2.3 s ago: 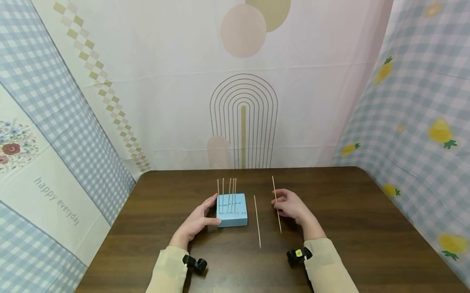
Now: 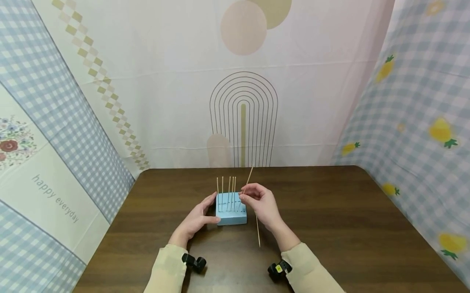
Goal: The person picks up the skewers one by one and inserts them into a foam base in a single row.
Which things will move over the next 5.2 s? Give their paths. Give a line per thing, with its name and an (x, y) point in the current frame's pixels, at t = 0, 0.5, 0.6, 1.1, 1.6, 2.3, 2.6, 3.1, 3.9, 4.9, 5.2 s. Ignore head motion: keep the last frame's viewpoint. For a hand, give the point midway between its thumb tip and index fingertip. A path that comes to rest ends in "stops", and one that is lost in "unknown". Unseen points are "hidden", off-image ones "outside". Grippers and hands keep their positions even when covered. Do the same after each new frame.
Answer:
thin wooden skewer: (245, 189) (244, 189) (244, 189) (243, 190) (241, 192) (240, 194) stops
right hand: (242, 193) (241, 196) (241, 197) (239, 200) (239, 204) stops

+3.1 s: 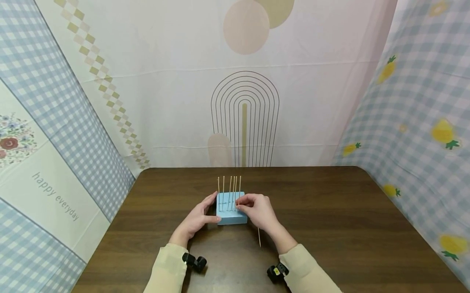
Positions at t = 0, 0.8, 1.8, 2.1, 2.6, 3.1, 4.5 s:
right hand: (238, 205) (238, 205) (237, 206) (237, 205) (246, 199) (256, 208) (260, 210)

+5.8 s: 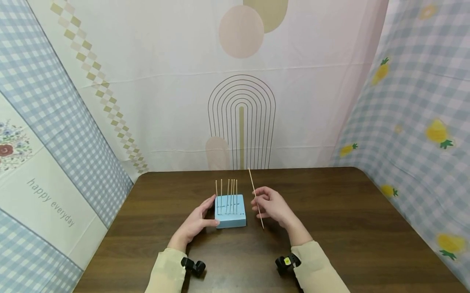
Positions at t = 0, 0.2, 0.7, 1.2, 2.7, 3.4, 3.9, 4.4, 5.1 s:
thin wooden skewer: (256, 199) (254, 194) (253, 184) (250, 188) (245, 193) (244, 197) stops
right hand: (256, 197) (254, 192) (252, 188) (248, 194) (244, 204) (244, 209) stops

